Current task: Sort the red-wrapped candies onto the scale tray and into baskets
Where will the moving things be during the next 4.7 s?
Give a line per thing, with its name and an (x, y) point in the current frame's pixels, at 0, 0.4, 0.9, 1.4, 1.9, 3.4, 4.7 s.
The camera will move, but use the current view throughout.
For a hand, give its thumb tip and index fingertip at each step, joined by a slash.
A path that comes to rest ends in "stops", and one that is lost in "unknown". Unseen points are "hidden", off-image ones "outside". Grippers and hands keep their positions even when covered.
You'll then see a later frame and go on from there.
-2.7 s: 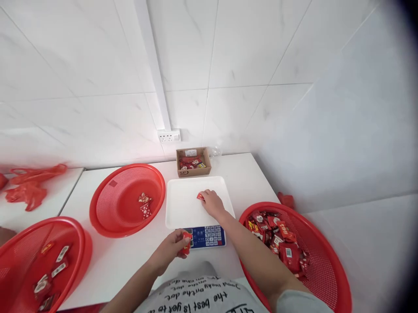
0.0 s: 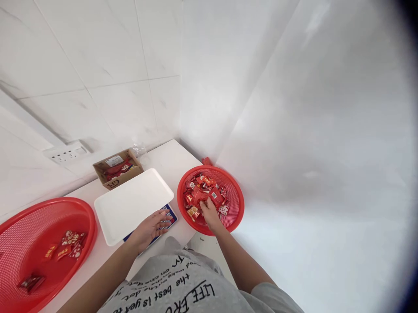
large red packet with wedding couple picture: (200, 197) (172, 202) (154, 217) (152, 212) (147, 215) (147, 210) (148, 231)
left hand: (166, 212)/(169, 212) (168, 207)/(168, 209) (163, 225)/(169, 222) (162, 227)/(172, 222) (159, 225)/(173, 221) (162, 223)/(174, 212) (154, 212)/(156, 217)
right hand: (201, 201)/(198, 195) (177, 210)/(172, 205) (168, 218)/(163, 227) (185, 196)/(181, 211) (170, 214)/(173, 223) (162, 219)/(165, 220) (166, 206)/(173, 214)

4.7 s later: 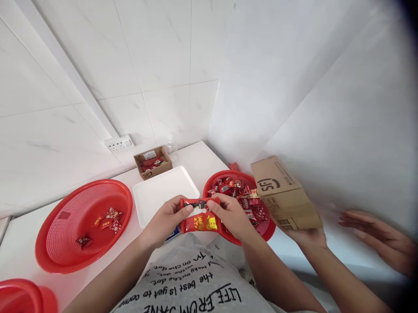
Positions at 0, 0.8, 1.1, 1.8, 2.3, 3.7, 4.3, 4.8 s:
large red packet with wedding couple picture: (200, 217) (206, 212) (205, 211) (199, 208) (169, 195) stops
small red candy: hidden hidden hidden hidden hidden hidden (211, 194) (201, 195)
left hand: (194, 203)/(193, 209) (201, 222)/(196, 230) (201, 225)/(196, 231) (194, 208)/(199, 208) (173, 193)/(170, 193) (209, 213)/(210, 210) (208, 200)/(211, 200) (200, 194)/(198, 194)
right hand: (206, 201)/(209, 210) (216, 197)/(220, 212) (215, 197)/(222, 214) (199, 207)/(210, 219) (223, 203)/(221, 200) (235, 189)/(233, 187) (218, 194)/(217, 191) (217, 195)/(216, 191)

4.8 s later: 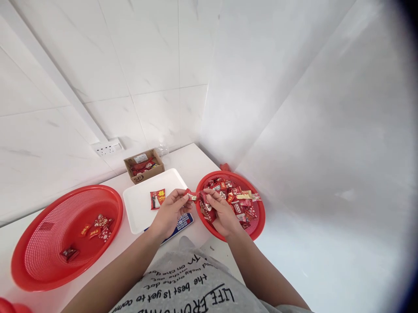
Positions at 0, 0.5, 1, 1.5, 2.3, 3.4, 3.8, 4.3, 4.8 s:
small red candy: (191, 196) (196, 209) (193, 208) (188, 205) (194, 218) (156, 211) (156, 211) (151, 207) (151, 207)
dark red Sweet Sugar packet: (206, 205) (205, 224) (203, 228) (208, 221) (211, 233) (200, 225) (200, 223) (194, 210) (191, 212)
dark red Sweet Sugar packet: hidden (213, 233) (214, 238) (216, 239) (220, 243) (207, 237) (205, 235) (204, 203) (205, 213)
left hand: (190, 195)/(189, 195) (195, 199)/(192, 207) (185, 195)/(185, 213) (196, 210)/(194, 208) (183, 209)/(183, 229) (159, 211)/(158, 213) (155, 212)/(159, 207) (203, 220)/(202, 220) (195, 218)/(198, 222)
right hand: (207, 195)/(206, 191) (197, 209)/(197, 217) (197, 213)/(194, 223) (199, 204)/(198, 209) (207, 213)/(212, 225) (195, 212)/(193, 216) (195, 212)/(193, 213) (198, 201)/(199, 196) (202, 199)/(199, 207)

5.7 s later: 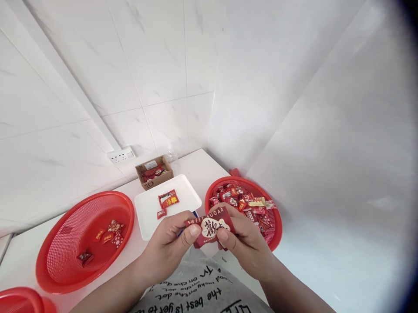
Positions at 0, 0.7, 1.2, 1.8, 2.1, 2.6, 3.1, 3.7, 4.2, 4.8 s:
dark red Sweet Sugar packet: (210, 227) (212, 228) (214, 232) (198, 226) (175, 210) (171, 207) stops
dark red Sweet Sugar packet: hidden hidden hidden (212, 237) (213, 233) (200, 235) (180, 228) (176, 232) (172, 235) (163, 241)
small orange-red candy: hidden hidden hidden hidden hidden hidden hidden hidden (209, 203) (183, 200)
left hand: (201, 224)/(198, 244) (215, 237)/(215, 250) (217, 239)/(210, 259) (200, 224)/(196, 235) (179, 209)/(179, 220) (201, 227)/(202, 230) (179, 220)/(184, 217) (177, 222)/(178, 217) (173, 223)/(174, 221) (165, 228)/(165, 228)
right hand: (217, 231)/(215, 251) (216, 223)/(213, 239) (221, 225)/(216, 244) (202, 215)/(207, 230) (207, 218)/(206, 230) (197, 237)/(193, 213) (243, 219)/(245, 209) (242, 211)/(238, 211) (207, 204)/(204, 202) (223, 205)/(220, 198)

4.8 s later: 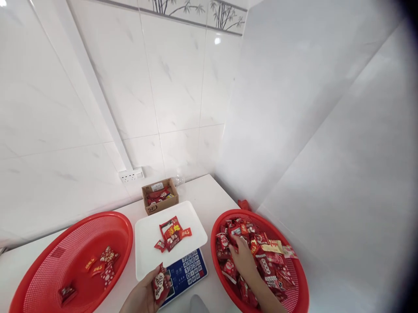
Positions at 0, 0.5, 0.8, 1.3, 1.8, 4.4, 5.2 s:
dark red Sweet Sugar packet: (161, 285) (169, 278) (169, 280) (169, 284) (172, 281) (175, 291) (173, 299)
left hand: (165, 266)/(165, 266) (176, 263)/(173, 262) unknown
right hand: (232, 245)/(229, 235) (243, 261)/(242, 246) (247, 260)/(243, 253) (251, 258)/(248, 253) (259, 257)/(261, 249) unknown

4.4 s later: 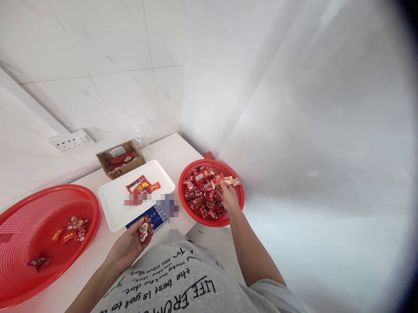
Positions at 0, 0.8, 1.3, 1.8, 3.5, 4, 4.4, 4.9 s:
red plastic basket: hidden outside outside outside hidden (38, 224) (30, 223) (24, 223)
dark red Sweet Sugar packet: (145, 230) (144, 235) (147, 233) (198, 200) (201, 197) stops
small orange-red candy: hidden (169, 196) (146, 200) stops
left hand: (146, 220)/(147, 218) (145, 222)/(146, 223) (148, 222)/(150, 222) (156, 204)/(154, 192) unknown

